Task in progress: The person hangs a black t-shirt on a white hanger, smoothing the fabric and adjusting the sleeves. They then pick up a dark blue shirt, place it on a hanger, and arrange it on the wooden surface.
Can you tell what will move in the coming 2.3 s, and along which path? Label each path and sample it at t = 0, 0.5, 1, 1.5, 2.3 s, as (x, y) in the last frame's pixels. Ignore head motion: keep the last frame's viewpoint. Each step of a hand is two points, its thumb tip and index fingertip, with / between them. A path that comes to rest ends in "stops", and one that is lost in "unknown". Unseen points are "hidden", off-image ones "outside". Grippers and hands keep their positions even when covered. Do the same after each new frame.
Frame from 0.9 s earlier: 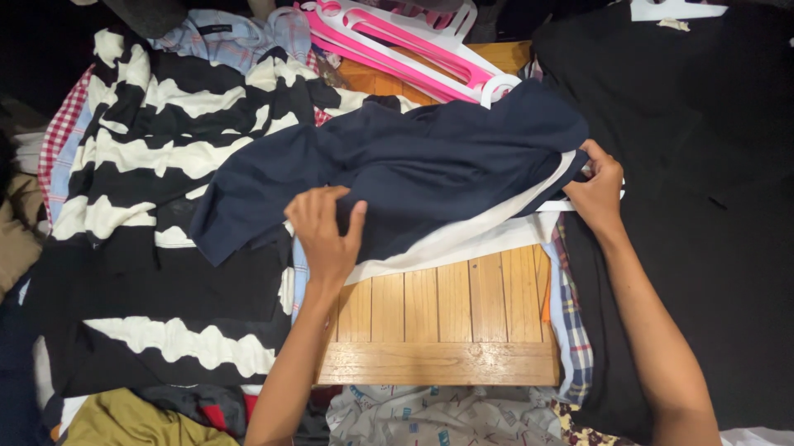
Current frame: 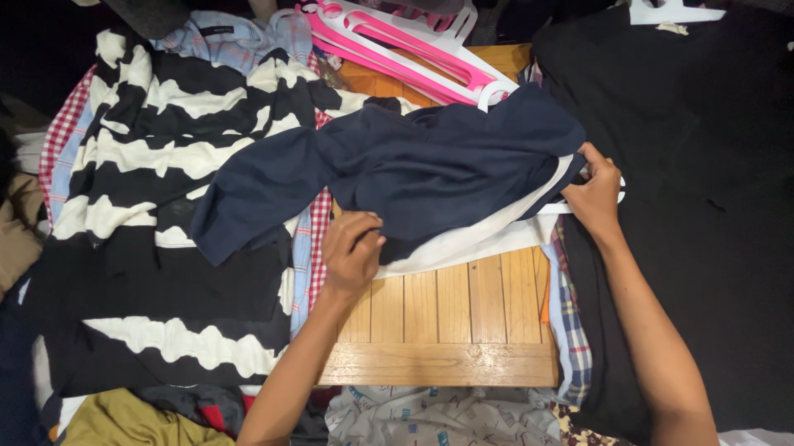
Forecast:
dark blue shirt with white trim: (407, 176) (420, 186) (405, 195) (403, 195) (415, 185)
white plastic hanger: (543, 154) (542, 154) (509, 170) (507, 172) (541, 149)
left hand: (385, 233)/(381, 238) (456, 299)/(450, 295) (435, 262)/(433, 236) (440, 255)/(431, 257) (430, 256)/(423, 254)
right hand: (548, 170)/(569, 160) (551, 172)/(572, 161) (525, 193)/(541, 164) (524, 193)/(538, 161) (555, 172)/(568, 163)

